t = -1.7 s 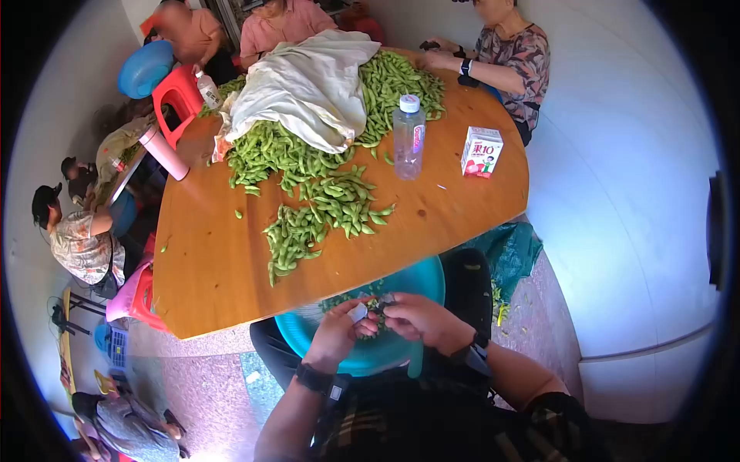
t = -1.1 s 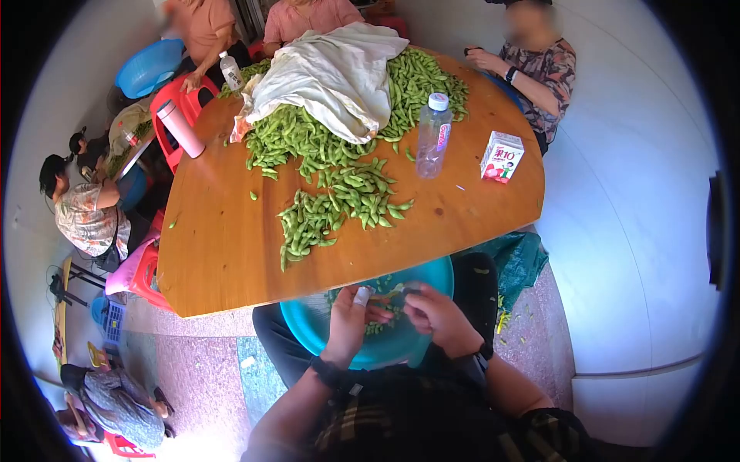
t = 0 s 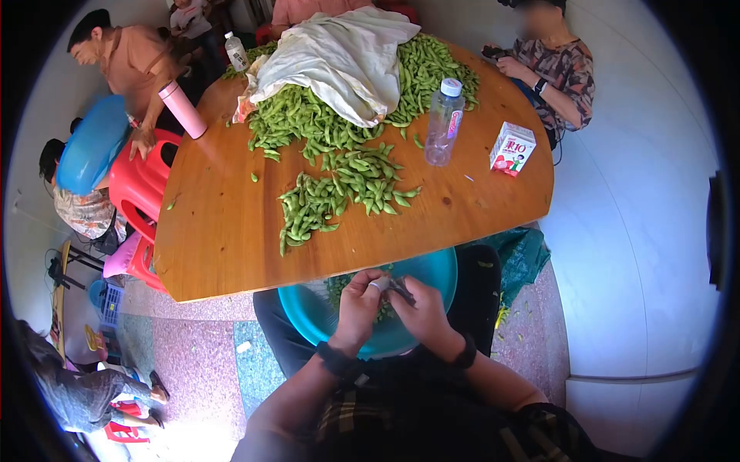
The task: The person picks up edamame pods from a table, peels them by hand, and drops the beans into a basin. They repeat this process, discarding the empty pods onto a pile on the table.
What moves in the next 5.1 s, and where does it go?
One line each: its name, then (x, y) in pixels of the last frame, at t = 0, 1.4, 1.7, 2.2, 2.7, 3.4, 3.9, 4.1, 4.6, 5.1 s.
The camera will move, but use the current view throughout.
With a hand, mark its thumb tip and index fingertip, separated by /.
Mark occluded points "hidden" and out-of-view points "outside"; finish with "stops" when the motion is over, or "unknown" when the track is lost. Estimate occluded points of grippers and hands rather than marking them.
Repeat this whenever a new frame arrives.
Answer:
small peeling tool with teal strap: (401, 290) (414, 284) (514, 284) (498, 321) (516, 283) (381, 272) (400, 285) (402, 289) (408, 294) (414, 286)
green edamame pod: (386, 290) (391, 296) (502, 288) hidden hidden hidden hidden hidden hidden hidden
green edamame pod: hidden hidden hidden hidden hidden (349, 263) (387, 280) (389, 282) (394, 289) (394, 292)
left hand: (383, 282)/(387, 278) (382, 295)/(382, 304) (356, 302)/(354, 300) (383, 293)/(376, 290) (366, 277)/(365, 268) (345, 274)/(344, 254) (386, 296)/(382, 272) (385, 296)/(382, 274) (388, 291)/(386, 277) (385, 292)/(391, 280)
right hand: (390, 295)/(397, 292) (402, 293)/(402, 297) (510, 293)/(511, 277) (491, 320)/(494, 318) (505, 286)/(511, 278) (387, 285)/(387, 291) (399, 297)/(405, 306) (401, 302)/(405, 307) (400, 299)/(395, 291) (410, 299)/(406, 301)

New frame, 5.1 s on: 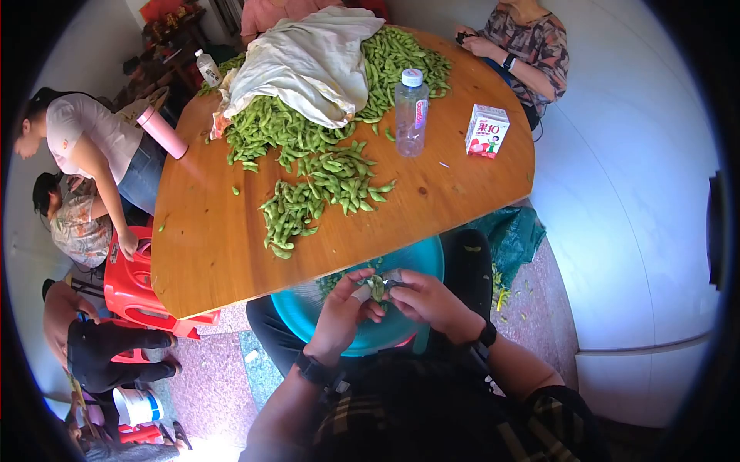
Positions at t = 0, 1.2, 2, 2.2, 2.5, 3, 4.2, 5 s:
small peeling tool with teal strap: (395, 281) (390, 290) (435, 276) (405, 277) (383, 274) (384, 275) (392, 281) (400, 281)
green edamame pod: hidden hidden hidden hidden hidden (372, 271) (376, 287) (386, 280)
left hand: (368, 289)/(373, 276) (371, 295)/(381, 289) (292, 259)/(291, 252) (284, 246)/(284, 240) (275, 239)/(275, 225) (363, 287)/(369, 254) (364, 288)/(372, 275) (376, 284)/(381, 278)
right hand: (393, 293)/(389, 295) (392, 296)/(383, 285) (435, 285)/(432, 276) (410, 288)/(405, 276) (389, 286)/(390, 282) (383, 285)/(389, 298) (391, 288)/(391, 288) (393, 288)/(395, 291)

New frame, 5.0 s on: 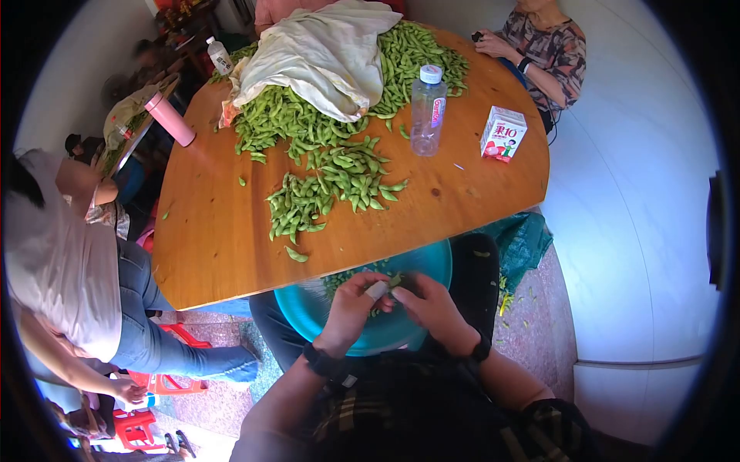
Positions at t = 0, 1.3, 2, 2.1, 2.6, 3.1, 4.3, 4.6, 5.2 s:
small peeling tool with teal strap: (407, 284) (460, 281) (423, 297) (426, 281) (413, 283) (515, 273) (534, 300) (512, 279) (411, 283)
green edamame pod: (393, 282) (402, 295) (410, 292) (412, 287) (402, 283) hidden hidden hidden hidden
green edamame pod: hidden hidden hidden hidden hidden hidden hidden (403, 184) (398, 279)
left hand: (383, 286)/(388, 279) (395, 294)/(400, 293) (404, 290)/(409, 284) (403, 288)/(408, 284) (395, 282)/(394, 283) (346, 294)/(344, 283) (443, 206)/(443, 190) (402, 194)/(399, 186) (394, 294)/(399, 270)
right hand: (400, 291)/(402, 293) (450, 283)/(454, 281) (416, 285)/(415, 292) (413, 286)/(412, 291) (399, 285)/(403, 291) (506, 276)/(510, 264) (528, 302)/(532, 292) (508, 285)/(504, 276) (412, 293)/(415, 306)

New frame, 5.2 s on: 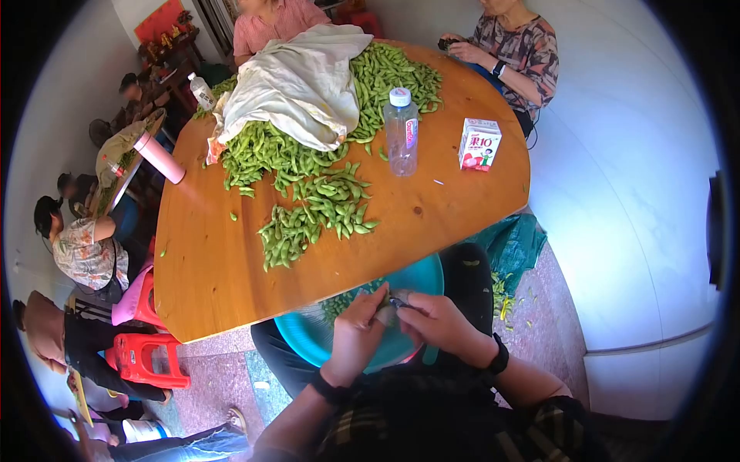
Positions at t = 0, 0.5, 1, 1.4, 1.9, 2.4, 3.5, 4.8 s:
small peeling tool with teal strap: (400, 300) (397, 311) (393, 312) (400, 301) (384, 313) (388, 310) (392, 301) (422, 267)
green edamame pod: (387, 298) (385, 309) (381, 312) (377, 311) (376, 311) (379, 307) (383, 309) hidden
left hand: (385, 312)/(388, 289) (381, 318)/(382, 300) (373, 314)/(380, 303) (370, 317)/(373, 301) (375, 322)/(372, 297) (376, 326)/(377, 299) (379, 307)/(385, 299) (366, 253)/(363, 241)
right hand: (401, 310)/(406, 322) (393, 317)/(393, 323) (391, 315)/(388, 316) (396, 310)/(399, 316) (386, 321)/(389, 324) (391, 319)/(387, 316) (388, 311)/(384, 310) (424, 279)/(426, 285)

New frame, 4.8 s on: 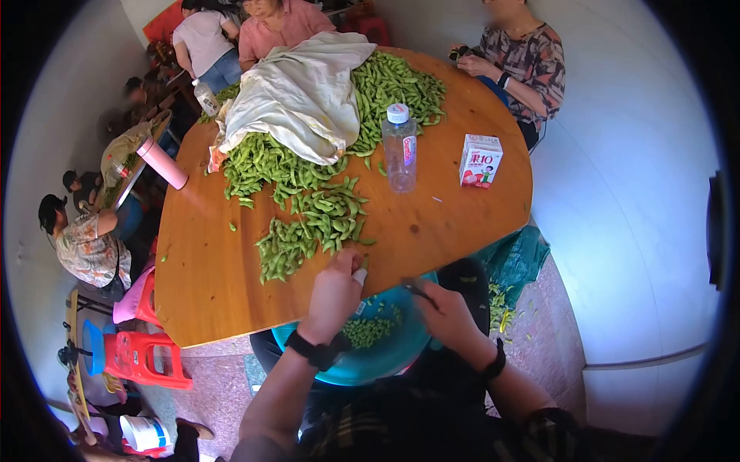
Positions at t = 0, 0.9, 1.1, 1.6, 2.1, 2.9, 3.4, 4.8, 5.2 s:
small peeling tool with teal strap: (415, 288) (436, 315) (444, 320) (397, 322) (373, 323) (374, 323) (367, 325) (391, 324) (387, 325)
green edamame pod: (364, 262) hidden hidden (384, 325) (364, 326) (365, 324) (357, 319) (377, 329) (376, 329)
left hand: (360, 270)/(357, 259) (361, 329)/(358, 326) (369, 317)/(364, 313) (377, 330)/(379, 326) (354, 326)/(359, 318) (357, 326)/(359, 320) (350, 322)/(353, 314) (363, 327)/(375, 314) (372, 339)/(376, 314)
right hand: (416, 300)/(418, 305) (438, 324)/(433, 326) (445, 329)/(439, 328) (398, 330)/(397, 331) (372, 331)/(377, 331) (371, 329)/(377, 336) (367, 332)/(373, 340) (387, 331)/(379, 328) (385, 337)/(383, 337)

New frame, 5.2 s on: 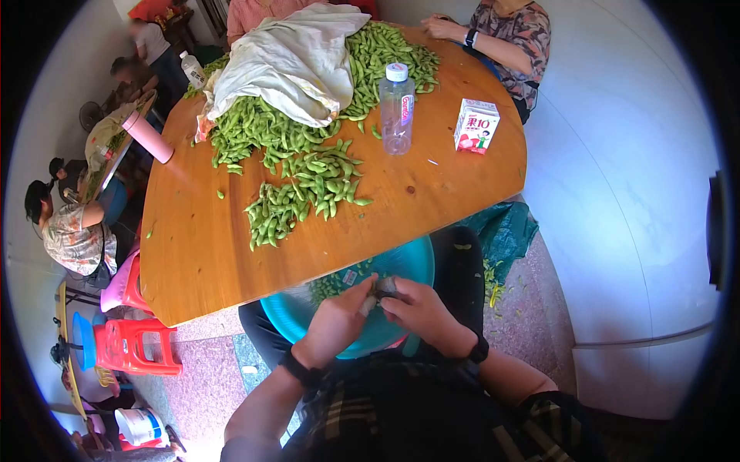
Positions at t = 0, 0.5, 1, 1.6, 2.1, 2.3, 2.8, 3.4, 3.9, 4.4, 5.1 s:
small peeling tool with teal strap: (386, 289) (389, 293) (398, 293) (494, 262) (400, 245) (393, 263) (396, 282) (391, 289) (428, 272) (469, 272) (385, 272)
green edamame pod: hidden hidden hidden hidden (381, 242) (379, 259) (383, 285) (378, 288) hidden hidden hidden
green edamame pod: hidden hidden hidden hidden hidden hidden hidden hidden hidden (265, 230) (371, 270)
left hand: (370, 304)/(374, 277) (365, 292)/(378, 290) (373, 293)/(383, 290) (364, 216)/(366, 204) (373, 248)/(376, 236) (371, 268)/(374, 255) (376, 289)/(381, 276) (365, 287)/(376, 281) (367, 294)/(375, 287) (271, 234)/(265, 225) (369, 287)/(369, 259)
right hand: (384, 301)/(382, 301) (389, 302)/(387, 297) (395, 301)/(394, 296) (491, 270)/(488, 263) (403, 257)/(404, 269) (394, 273)/(397, 284) (392, 296)/(389, 299) (388, 297)/(389, 299) (431, 280)/(429, 273) (471, 280)/(470, 272) (387, 284)/(392, 295)

